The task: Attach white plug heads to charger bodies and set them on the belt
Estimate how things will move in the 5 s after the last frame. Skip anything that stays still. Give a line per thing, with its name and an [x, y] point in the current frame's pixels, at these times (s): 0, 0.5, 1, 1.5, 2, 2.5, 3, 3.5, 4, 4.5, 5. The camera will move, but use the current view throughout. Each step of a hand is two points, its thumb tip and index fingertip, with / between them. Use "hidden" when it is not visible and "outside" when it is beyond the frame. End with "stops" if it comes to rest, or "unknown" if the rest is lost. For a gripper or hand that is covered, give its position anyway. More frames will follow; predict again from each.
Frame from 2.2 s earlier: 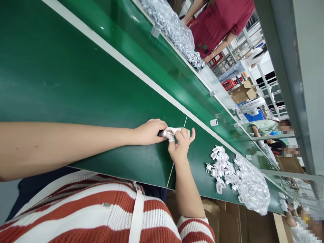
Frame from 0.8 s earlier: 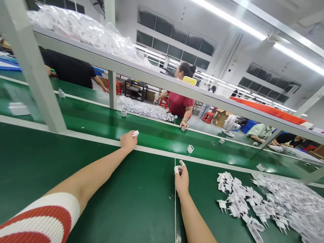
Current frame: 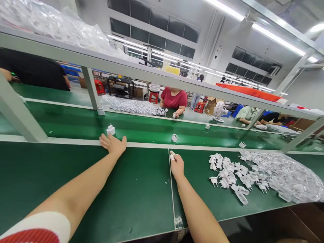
white charger body: [174, 138] [174, 138] [174, 138] [174, 138] [174, 138] [174, 138] [174, 138] [145, 142] [145, 164] [143, 168] [142, 169]
white two-pin plug head: hidden hidden hidden hidden hidden hidden hidden hidden hidden [195, 157] [158, 163]
left hand: [124, 136]/[110, 134] [148, 164]/[147, 157] [158, 179]/[159, 170] [155, 174]/[158, 169] [154, 177]/[157, 171] [153, 175]/[155, 174] [143, 141]/[132, 135] [140, 140]/[138, 139] [146, 162]/[145, 156] [145, 171]/[148, 165] [145, 173]/[149, 168]
right hand: [172, 155]/[168, 159] [167, 157]/[164, 153] [155, 163]/[150, 177] [149, 170]/[151, 182] [145, 177]/[148, 184] [144, 185]/[142, 175] [150, 171]/[149, 166] [148, 175]/[146, 169] [198, 156]/[210, 155] [189, 156]/[195, 152] [159, 158]/[158, 155]

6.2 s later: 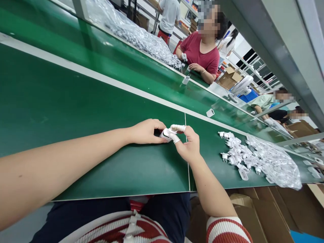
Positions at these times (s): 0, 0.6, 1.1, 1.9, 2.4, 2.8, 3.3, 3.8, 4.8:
white charger body: [165, 134] [165, 135] [175, 139] [134, 71] [135, 65] stops
white two-pin plug head: [168, 132] [168, 133] [181, 139] [130, 65] [133, 57] [133, 57] [133, 57] [133, 57] hidden
white charger body: [210, 113] [210, 113] [210, 113] [210, 113] [210, 113] [193, 101] [196, 124] [179, 139] [172, 139]
white two-pin plug head: hidden hidden hidden [213, 146] [202, 127] [208, 129] [204, 126] [186, 133] [176, 137]
white two-pin plug head: hidden hidden hidden [209, 143] [196, 129] [199, 130] [203, 128] [197, 129] [197, 129]
left hand: [169, 142]/[167, 139] [168, 141]/[167, 138] [169, 143]/[172, 134] [135, 75]/[125, 77] [160, 86]/[147, 73] [185, 106]/[177, 96] [179, 121]/[174, 110] [179, 143]/[175, 138] [180, 144]/[178, 138]
right hand: [171, 133]/[170, 127] [174, 135]/[169, 131] [170, 137]/[170, 126] [211, 154]/[211, 146] [201, 130]/[200, 122] [206, 129]/[208, 125] [208, 125]/[201, 125] [185, 134]/[186, 130] [181, 137]/[178, 134]

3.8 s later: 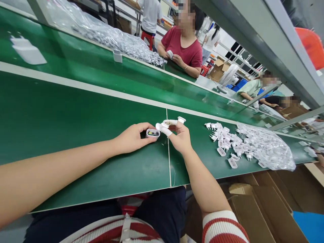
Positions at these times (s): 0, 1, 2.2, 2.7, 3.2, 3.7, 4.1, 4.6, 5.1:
white charger body: [153, 134] [134, 128] hidden hidden hidden hidden hidden hidden hidden
white two-pin plug head: [163, 126] [158, 134] hidden hidden hidden hidden hidden hidden hidden
white two-pin plug head: [181, 120] [181, 120] [181, 120] [181, 120] [181, 120] [177, 125] [176, 125] [171, 125] [172, 124]
white two-pin plug head: hidden hidden [213, 130] [203, 129] [193, 116] stops
white two-pin plug head: hidden hidden hidden hidden hidden [189, 126] [186, 127] [181, 127] [181, 127]
right hand: [161, 128]/[164, 124] [158, 132]/[155, 129] [171, 120]/[177, 116] [203, 129]/[211, 133] [199, 131]/[200, 127] [189, 129]/[191, 123] [184, 129]/[188, 124] [179, 129]/[183, 123] [180, 128]/[184, 124]

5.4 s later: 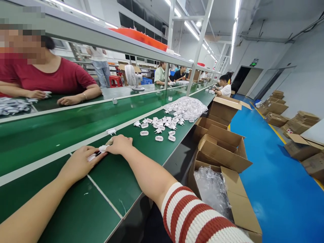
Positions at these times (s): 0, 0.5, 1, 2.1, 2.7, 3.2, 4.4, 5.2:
white two-pin plug head: [92, 161] [91, 174] [85, 177] [78, 177] [64, 178] [63, 176] [69, 178] [78, 185]
white two-pin plug head: [102, 148] [99, 154] [74, 161] stops
white two-pin plug head: hidden [105, 147] [101, 143] [94, 146] [93, 146] [93, 145] stops
right hand: [104, 149]/[107, 146] [105, 150]/[99, 145] [95, 142]/[94, 140] [88, 147]/[90, 141] [84, 147]/[89, 142] [83, 147]/[90, 139] [83, 150]/[90, 140] [86, 146]/[89, 138]

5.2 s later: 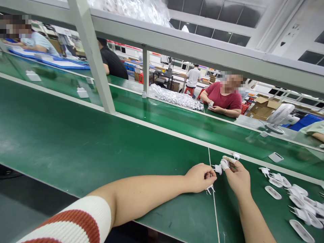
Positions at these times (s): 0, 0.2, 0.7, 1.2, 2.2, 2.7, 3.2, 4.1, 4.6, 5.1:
white two-pin plug head: [209, 187] [208, 187] [209, 188] [209, 193] [210, 181] [209, 180] stops
white charger body: [276, 157] [276, 157] [276, 157] [276, 157] [276, 157] [276, 157] [276, 157] [276, 157] [224, 144] [218, 155]
left hand: [215, 179]/[214, 181] [213, 178]/[213, 181] [211, 180]/[214, 181] [213, 185]/[214, 189] [222, 195]/[218, 183] [215, 186]/[218, 183] [215, 182]/[217, 183] [206, 163]/[207, 161] [218, 144]/[210, 135] [197, 146]/[197, 140]
right hand: [221, 161]/[223, 156] [221, 161]/[222, 156] [221, 162]/[222, 157] [221, 161]/[222, 157] [218, 161]/[224, 154] [217, 161]/[225, 155] [220, 162]/[220, 157] [225, 162]/[225, 159] [229, 161]/[232, 160] [229, 161]/[231, 159]

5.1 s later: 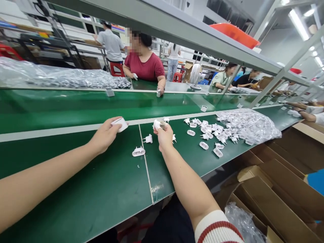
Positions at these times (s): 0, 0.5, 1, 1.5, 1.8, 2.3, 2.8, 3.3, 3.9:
white two-pin plug head: [157, 125] [127, 137] [123, 142] [109, 148] [97, 163] [98, 165] [101, 164] [102, 165] [95, 166]
white charger body: [120, 124] [60, 182] [56, 174] [57, 178] [51, 179] [48, 177] [50, 176] [49, 177] [16, 181]
left hand: [120, 124]/[122, 118] [107, 171]/[114, 161] [107, 171]/[113, 163] [106, 173]/[113, 165] [105, 171]/[110, 168] [102, 170]/[108, 168] [104, 170]/[108, 168] [104, 169]/[108, 167] [86, 174]/[95, 161]
right hand: [155, 124]/[157, 121] [124, 137]/[132, 130] [120, 143]/[127, 134] [101, 152]/[111, 141] [98, 161]/[94, 156] [103, 162]/[97, 160] [111, 161]/[102, 163] [109, 161]/[103, 162] [86, 175]/[84, 158]

